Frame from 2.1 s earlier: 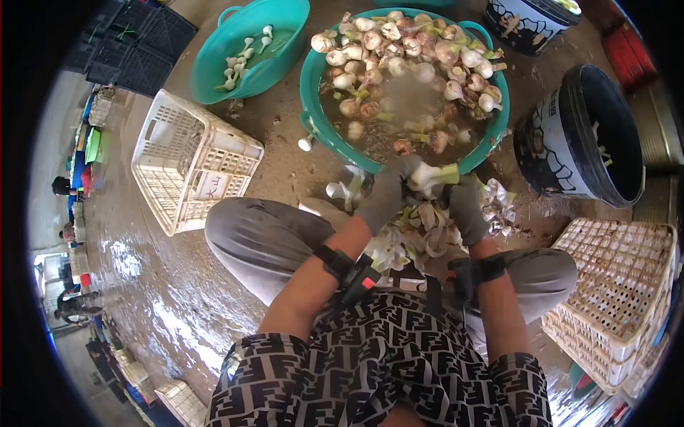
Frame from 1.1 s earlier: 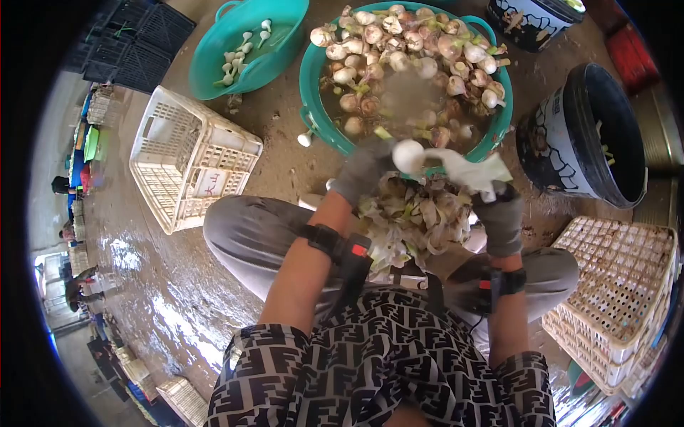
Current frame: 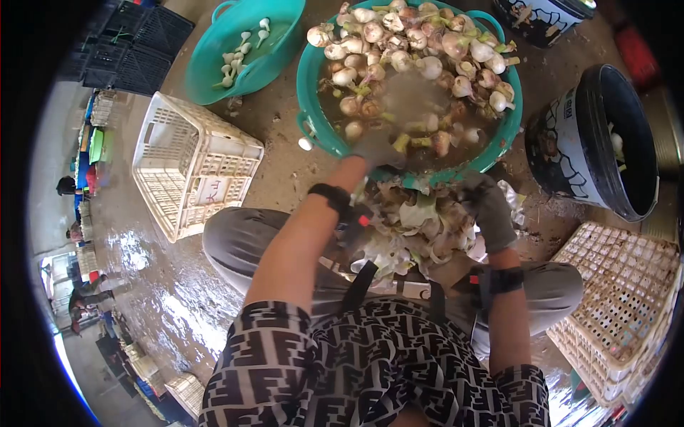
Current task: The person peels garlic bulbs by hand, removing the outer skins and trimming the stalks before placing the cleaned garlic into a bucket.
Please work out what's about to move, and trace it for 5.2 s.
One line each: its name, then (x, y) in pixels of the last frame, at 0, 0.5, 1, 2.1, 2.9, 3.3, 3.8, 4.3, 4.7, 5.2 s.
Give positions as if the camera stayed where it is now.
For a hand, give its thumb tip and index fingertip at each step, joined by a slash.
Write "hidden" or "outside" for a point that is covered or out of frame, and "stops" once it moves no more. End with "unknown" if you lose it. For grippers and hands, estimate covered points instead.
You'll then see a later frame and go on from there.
garlic bulb with green stalk: (393, 152) (427, 181) (427, 186) (427, 196) (432, 184) (433, 184) (367, 134) (580, 143) (622, 164) (622, 164)
left hand: (406, 162)/(392, 138) (432, 206)/(430, 163) (437, 209)/(432, 169) (422, 184)/(429, 181) (426, 167)/(416, 171) (428, 172)/(426, 169) (349, 139)/(356, 137) (407, 165)/(394, 137) (408, 162)/(395, 138) (438, 206)/(430, 165)
right hand: (476, 181)/(466, 172) (448, 185)/(441, 187) (444, 190)/(442, 195) (446, 204)/(439, 194) (446, 211)/(452, 191) (471, 221)/(481, 197) (456, 252)/(453, 233) (545, 164)/(545, 150) (465, 181)/(458, 171) (449, 188)/(443, 195)

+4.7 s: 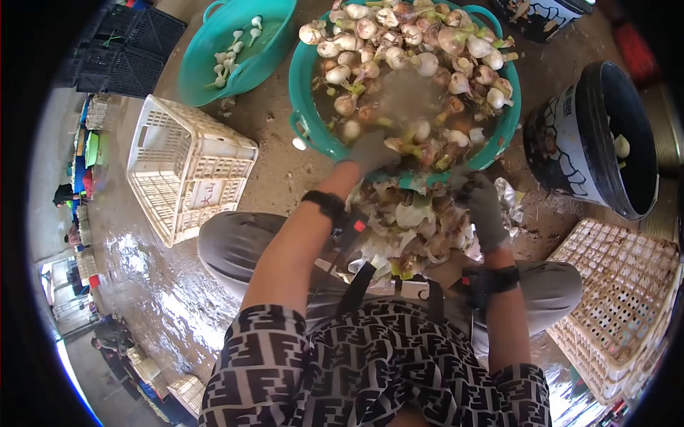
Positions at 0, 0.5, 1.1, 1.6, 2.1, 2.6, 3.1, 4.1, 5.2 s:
garlic bulb with green stalk: hidden (431, 179) (421, 184) (424, 185) (413, 189) (416, 193) (422, 189) (438, 181) (622, 164)
left hand: (404, 162)/(391, 137) (435, 209)/(426, 166) (416, 179)/(424, 182) (413, 177)/(426, 184) (411, 182)/(399, 173) (411, 191)/(410, 174) (416, 194)/(413, 178) (430, 190)/(429, 173) (421, 170)/(412, 147)
right hand: (463, 182)/(455, 171) (446, 189)/(441, 196) (443, 198)/(440, 191) (449, 207)/(447, 194) (477, 197)/(476, 190) (430, 197)/(433, 184) (435, 198)/(437, 192) (436, 206)/(437, 182) (461, 185)/(454, 173)

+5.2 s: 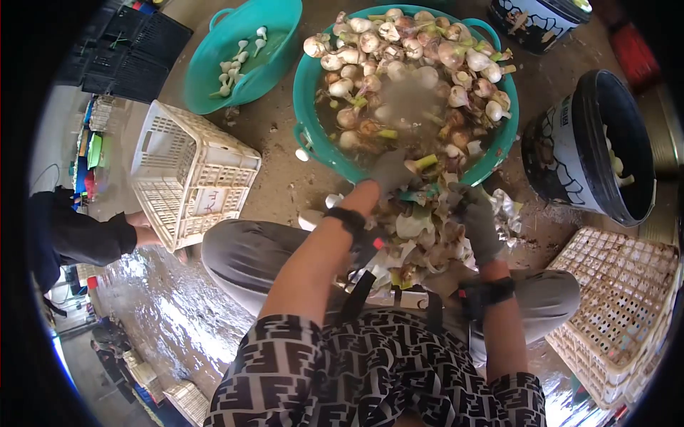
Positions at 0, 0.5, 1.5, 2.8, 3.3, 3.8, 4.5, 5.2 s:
garlic bulb with green stalk: (413, 167) (426, 208) (415, 202) (441, 190) (441, 212) (441, 212) (612, 151) hidden
left hand: (420, 182)/(412, 159) (434, 227)/(426, 184) (403, 180)/(421, 195) (422, 199)/(423, 184) (426, 202)/(421, 194) (431, 198)/(423, 188) (409, 168)/(400, 153) (424, 186)/(427, 169)
right hand: (459, 196)/(453, 185) (445, 198)/(440, 201) (438, 222)/(441, 208) (438, 216)/(445, 193) (439, 219)/(441, 213) (435, 230)/(437, 205) (612, 200)/(597, 151) (475, 187)/(457, 177)

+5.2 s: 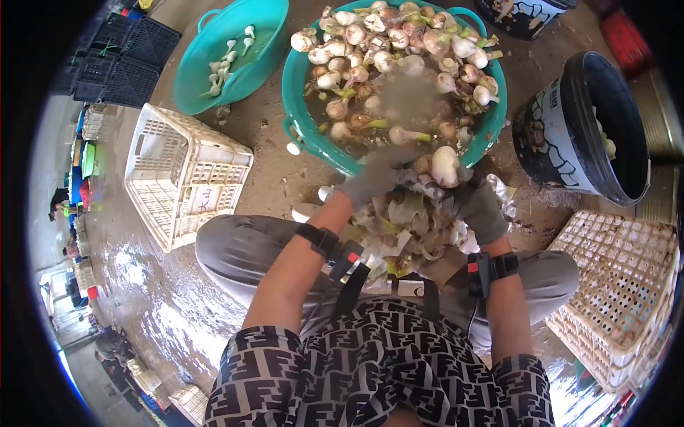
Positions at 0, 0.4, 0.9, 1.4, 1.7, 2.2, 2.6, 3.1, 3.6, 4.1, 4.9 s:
garlic bulb with green stalk: (445, 165) (438, 173) (429, 186) (444, 192) (435, 198) (426, 197) (420, 188) (624, 111) hidden hidden hidden
garlic bulb with green stalk: (400, 136) (400, 136) (400, 136) (400, 136) (400, 136) (400, 136) (400, 136) (393, 140) (418, 162) (425, 187) (409, 184)
left hand: (413, 170)/(417, 154) (423, 175)/(414, 168) (412, 185)/(404, 183) (418, 192)/(418, 174) (415, 197)/(413, 190) (410, 188)/(418, 196) (408, 177)/(417, 188) (404, 164)/(401, 140) (423, 184)/(418, 151) (435, 208)/(430, 165) (397, 159)/(403, 171)
right hand: (465, 169)/(447, 160) (440, 183)/(448, 159) (430, 198)/(438, 172) (448, 213)/(447, 176) (431, 220)/(432, 184) (437, 211)/(444, 181) (460, 189)/(458, 175) (588, 140)/(579, 126) (435, 173)/(432, 164) (442, 183)/(438, 186) (436, 204)/(438, 194)

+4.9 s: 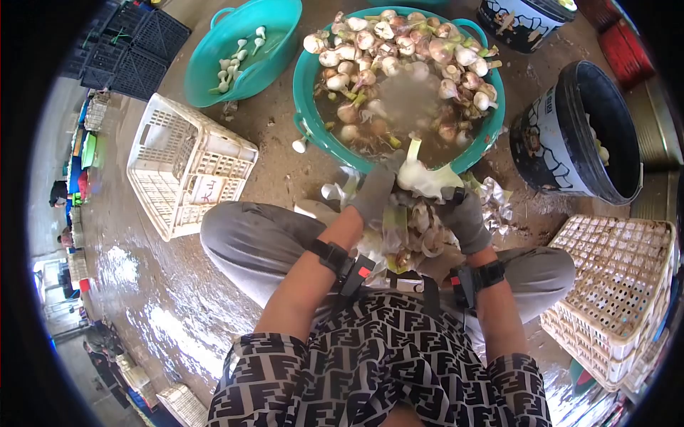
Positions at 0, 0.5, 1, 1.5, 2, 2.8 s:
garlic bulb with green stalk: (414, 175) (419, 194) (388, 151) (602, 96) hidden hidden
garlic bulb with green stalk: hidden hidden hidden hidden (409, 161) (418, 178)
left hand: (403, 152)/(408, 165) (419, 183)/(412, 177) (370, 147)/(376, 145) (361, 141)/(367, 129) (415, 180)/(408, 154) (406, 154)/(423, 166)
right hand: (438, 196)/(440, 187) (470, 180)/(470, 176) (452, 193)/(462, 170) (567, 141)/(543, 106) (433, 176)/(428, 173) (437, 186)/(437, 173)

